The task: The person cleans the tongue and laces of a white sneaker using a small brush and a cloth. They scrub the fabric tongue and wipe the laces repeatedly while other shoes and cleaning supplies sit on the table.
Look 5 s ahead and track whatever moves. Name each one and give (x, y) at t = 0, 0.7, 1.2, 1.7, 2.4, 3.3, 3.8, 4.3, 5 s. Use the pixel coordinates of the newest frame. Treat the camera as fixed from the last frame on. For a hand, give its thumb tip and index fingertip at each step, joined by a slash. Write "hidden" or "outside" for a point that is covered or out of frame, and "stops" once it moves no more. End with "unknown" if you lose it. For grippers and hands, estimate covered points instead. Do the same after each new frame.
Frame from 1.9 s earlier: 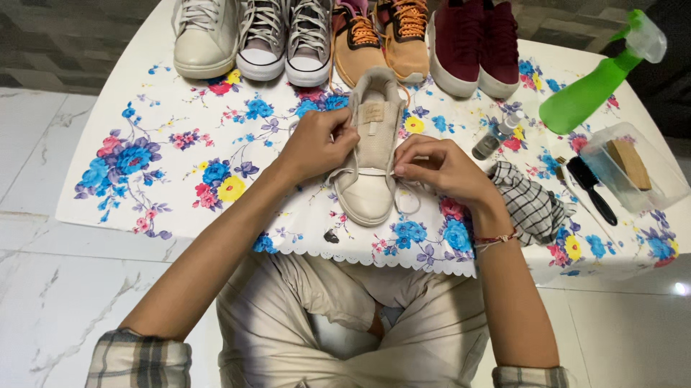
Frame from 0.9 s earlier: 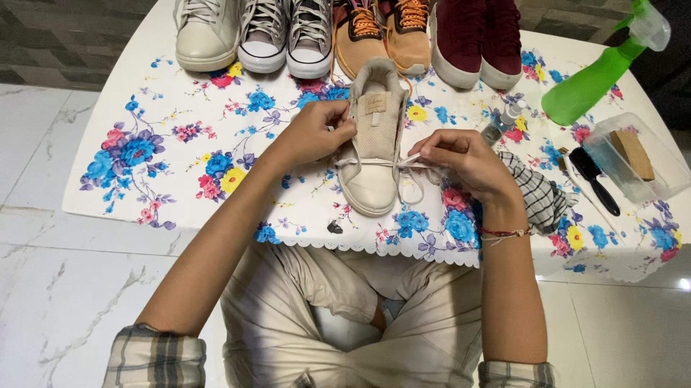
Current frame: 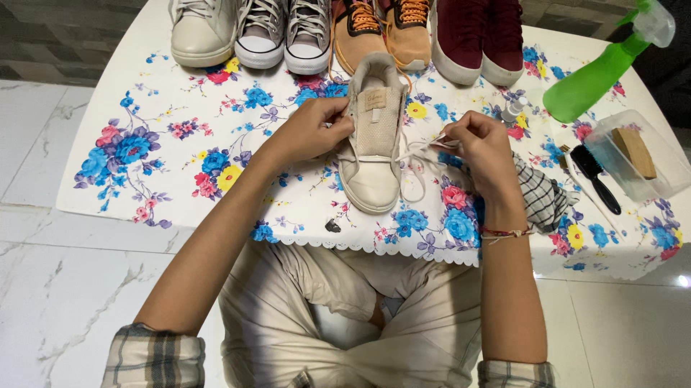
white shoelace: (416, 157) (403, 161) (362, 159) (371, 157) (399, 159) (374, 159) (396, 157) (403, 157) (363, 160)
left hand: (350, 123)/(340, 132) (356, 121)/(344, 130) (349, 121)/(350, 138) (349, 118)/(351, 135) (347, 119)/(355, 126) (354, 123)/(341, 127) (350, 125)/(344, 125) (353, 123)/(343, 124) (355, 123)/(348, 130)
right hand: (450, 131)/(452, 136) (395, 141)/(393, 134) (362, 164)/(359, 153) (377, 155)/(374, 153) (408, 155)/(405, 154) (369, 157)/(373, 153) (406, 148)/(407, 147) (423, 146)/(422, 142) (362, 156)/(362, 153)

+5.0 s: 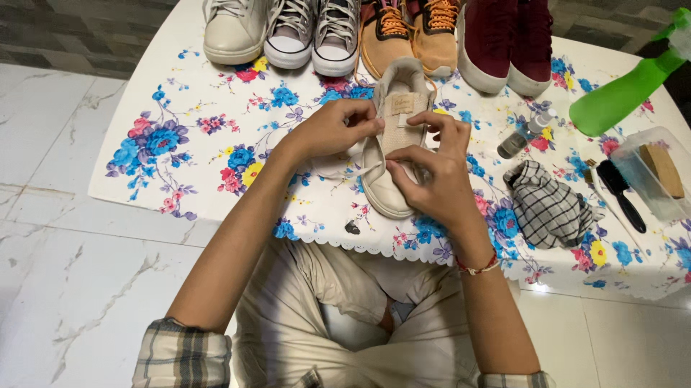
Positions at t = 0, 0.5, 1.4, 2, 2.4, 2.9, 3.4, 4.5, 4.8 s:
white shoelace: (389, 164) (412, 157) (420, 156) (413, 161) (428, 157) (429, 159) (409, 163) (424, 160) (429, 154)
right hand: (387, 160)/(388, 157) (415, 151)/(417, 153) (433, 149)/(429, 133) (403, 159)/(403, 158) (446, 148)/(443, 150) (451, 149)/(450, 150) (387, 173)/(389, 157) (432, 142)/(432, 145) (457, 129)/(457, 134)

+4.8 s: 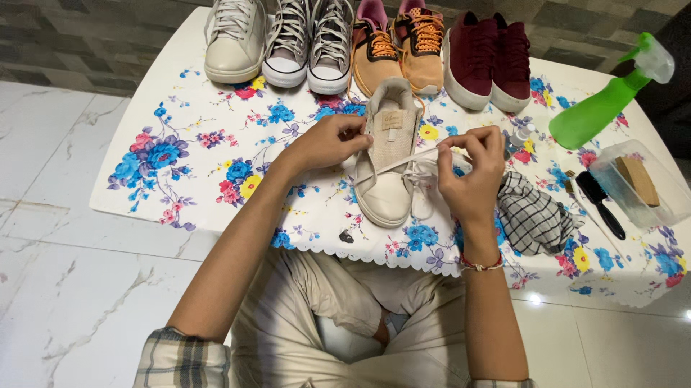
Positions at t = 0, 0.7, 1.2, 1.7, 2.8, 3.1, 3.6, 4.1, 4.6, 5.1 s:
white shoelace: (419, 166) (414, 173) (395, 177) (412, 171) (421, 177) (421, 177) (423, 176) (415, 173) stops
right hand: (444, 143)/(444, 148) (446, 141)/(445, 141) (379, 171)/(381, 171) (415, 157)/(418, 161) (447, 164)/(442, 167) (438, 182)/(444, 170) (443, 168)/(444, 162) (421, 165)/(415, 149) (435, 153)/(424, 153) (416, 184)/(418, 170)

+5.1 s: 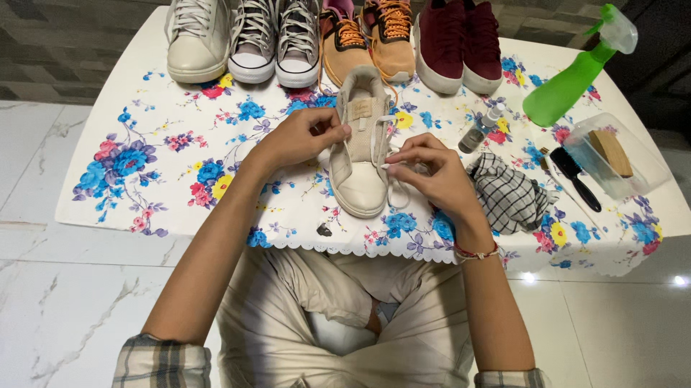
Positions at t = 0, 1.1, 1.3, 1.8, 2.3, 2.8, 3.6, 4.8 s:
white shoelace: (389, 164) (400, 166) (400, 167) (393, 165) (389, 168) (399, 168) stops
left hand: (347, 131)/(337, 140) (345, 131)/(334, 140) (345, 131)/(334, 140) (345, 132)/(336, 140) (359, 135)/(336, 141) stops
right hand: (389, 171)/(390, 158) (427, 148)/(423, 152) (427, 149)/(423, 152) (384, 175)/(386, 153) (389, 172)/(390, 166) (423, 152)/(420, 155) (420, 146)/(419, 138) (408, 154)/(404, 154)

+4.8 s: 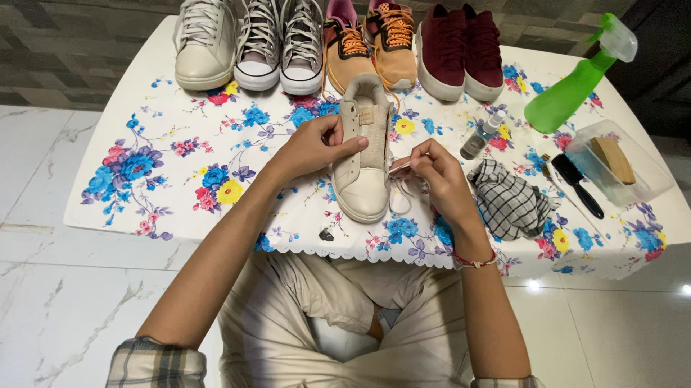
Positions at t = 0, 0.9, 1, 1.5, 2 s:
right hand: (410, 160)/(407, 160) (432, 158)/(428, 157) (431, 146)/(430, 146) (388, 170)/(389, 164) (404, 163)/(405, 164)

